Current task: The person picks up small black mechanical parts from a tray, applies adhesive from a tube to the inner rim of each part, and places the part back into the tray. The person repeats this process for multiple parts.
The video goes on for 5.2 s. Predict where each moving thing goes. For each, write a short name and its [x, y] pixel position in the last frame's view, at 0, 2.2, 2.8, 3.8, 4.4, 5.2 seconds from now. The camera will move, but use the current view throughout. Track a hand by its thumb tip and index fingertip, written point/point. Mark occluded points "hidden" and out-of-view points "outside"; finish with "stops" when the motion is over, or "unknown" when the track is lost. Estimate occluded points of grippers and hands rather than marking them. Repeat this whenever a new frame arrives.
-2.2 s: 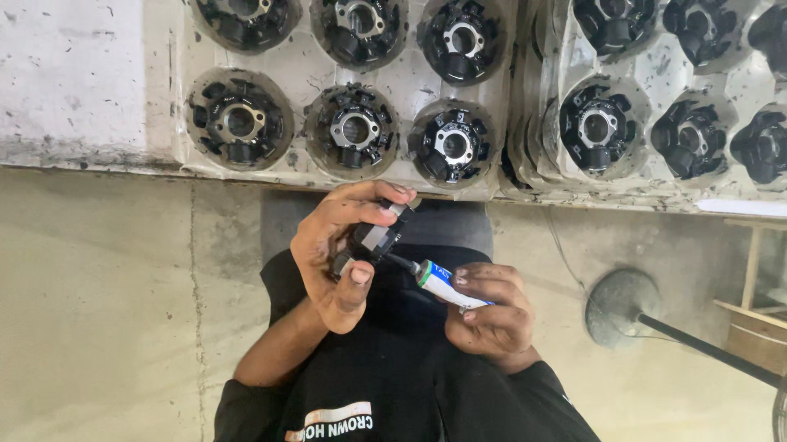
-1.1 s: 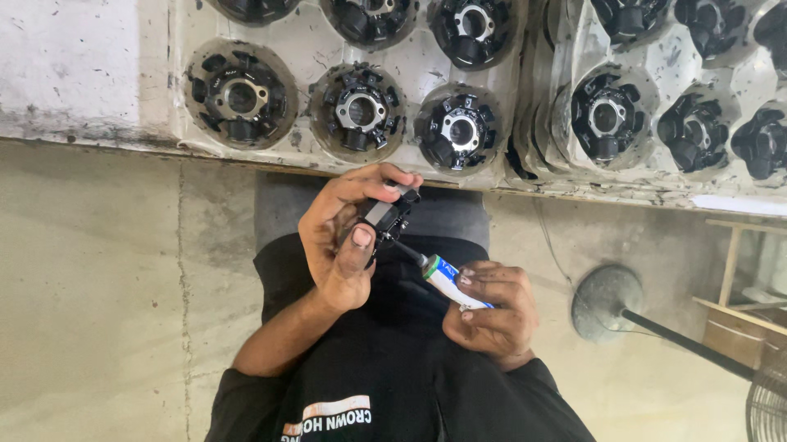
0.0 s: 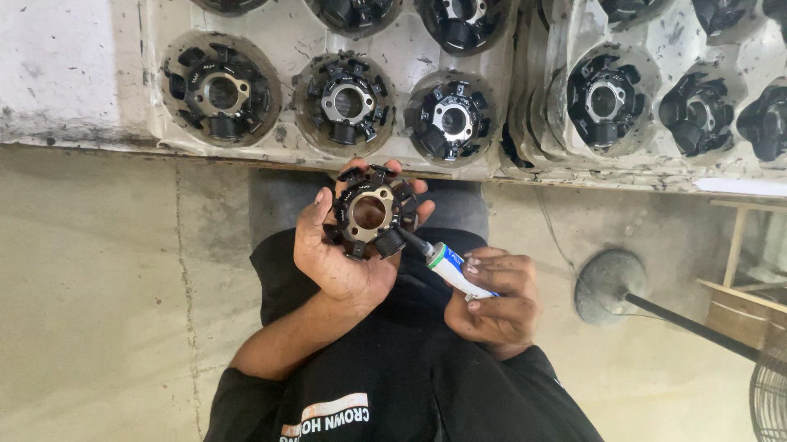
white and blue adhesive tube: [453, 270] [466, 260] [458, 248] [439, 266] [442, 268] [450, 271]
black stator with metal ring: hidden outside [334, 161] [377, 210] [364, 210] [366, 211]
left hand: [318, 193]/[361, 164] outside [304, 203]/[315, 103] [365, 235]/[389, 190] [311, 218]/[348, 178] [309, 203]/[352, 164]
right hand: [454, 273]/[483, 296] [464, 265]/[498, 283] [460, 254]/[498, 267] [447, 265]/[465, 291] [452, 269]/[472, 294] [454, 271]/[482, 295]

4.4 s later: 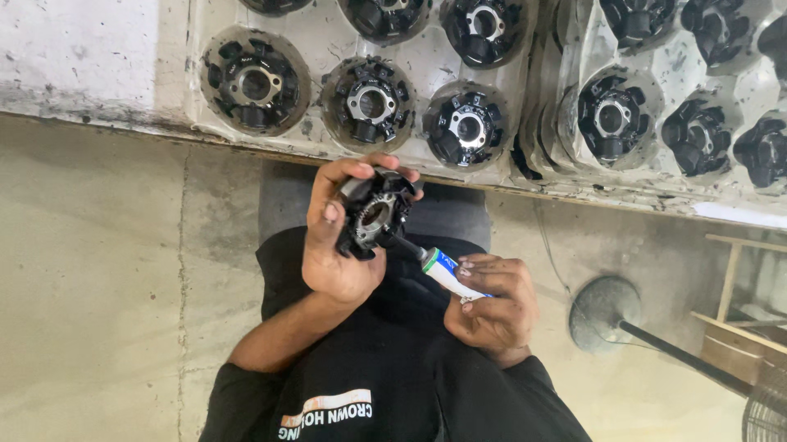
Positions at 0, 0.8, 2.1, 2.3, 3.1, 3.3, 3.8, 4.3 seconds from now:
white and blue adhesive tube: [448, 274] [455, 277] [444, 241] [442, 244] [454, 260] [472, 255] [450, 265] [448, 273]
black stator with metal ring: [374, 215] [375, 217] outside outside outside outside hidden hidden
black stator with metal ring: hidden hidden hidden hidden hidden outside [365, 186] [398, 219]
right hand: [456, 275]/[476, 300] [458, 278]/[486, 301] [443, 246]/[476, 261] [442, 248]/[474, 264] [450, 265]/[489, 280] [472, 262]/[506, 274] [450, 264]/[490, 286] [456, 276]/[476, 300]

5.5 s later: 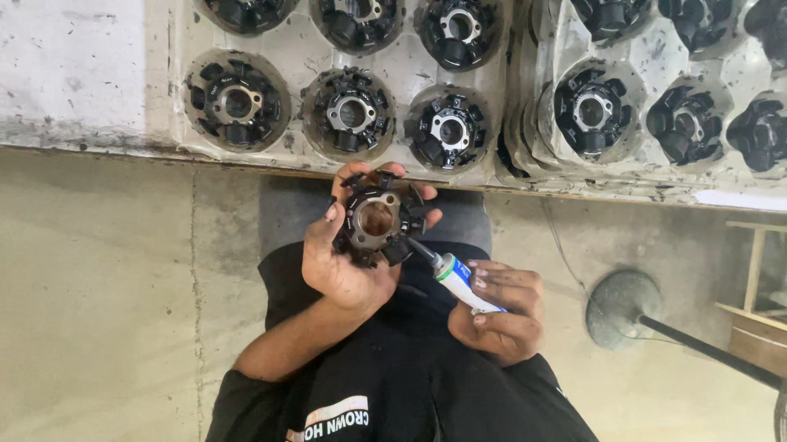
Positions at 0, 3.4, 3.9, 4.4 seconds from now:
right hand: [460, 285]/[489, 309] [460, 286]/[495, 298] [451, 276]/[486, 287] [454, 278]/[490, 293]

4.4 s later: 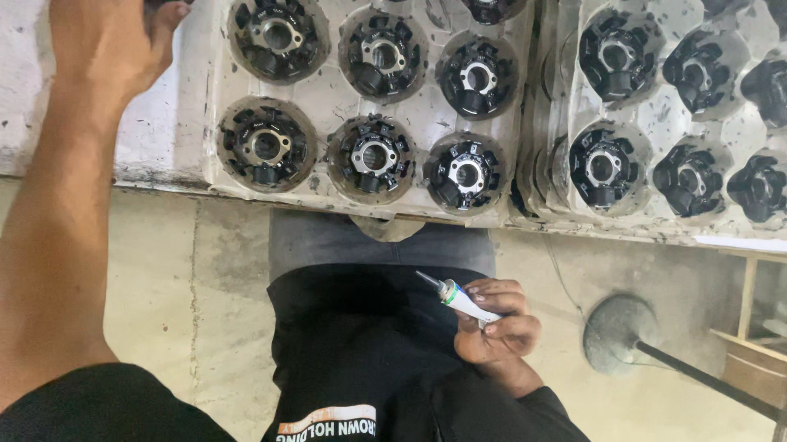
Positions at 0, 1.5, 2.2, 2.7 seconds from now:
white and blue adhesive tube: [462, 302] [444, 312] [446, 313] [462, 311]
black stator with metal ring: [160, 4] [389, 266] [392, 261] [382, 254]
left hand: [174, 14]/[154, 0] [385, 291]/[406, 241] [380, 279]/[403, 236] [331, 250]/[370, 211]
right hand: [461, 307]/[496, 323] [450, 321]/[474, 339] [447, 324]/[473, 343] [458, 319]/[495, 341]

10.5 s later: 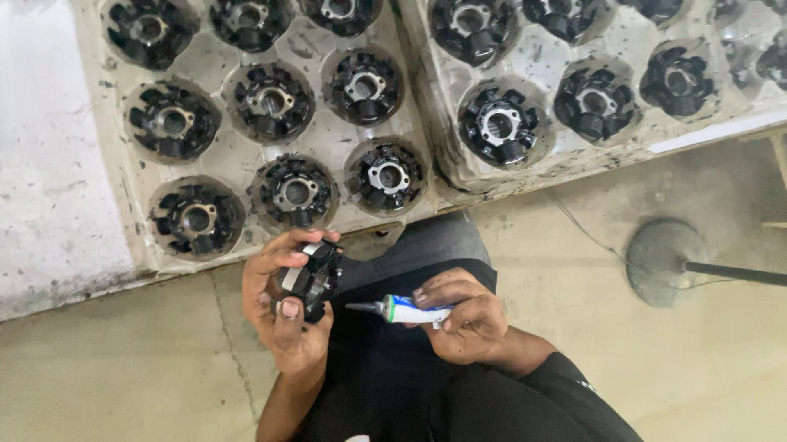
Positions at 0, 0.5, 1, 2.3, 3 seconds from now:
white and blue adhesive tube: [409, 311] [422, 303] [420, 306] [434, 310] [436, 308]
black stator with metal ring: [312, 281] [332, 278] [340, 276] [347, 276] [350, 273]
left hand: [295, 300]/[300, 255] [289, 308]/[336, 253] [302, 293]/[345, 251] [296, 273]/[334, 234] [301, 261]/[342, 234]
right hand: [418, 315]/[453, 320] [435, 308]/[459, 317] [430, 312]/[452, 323] [434, 330]/[470, 332] [440, 317]/[474, 330]

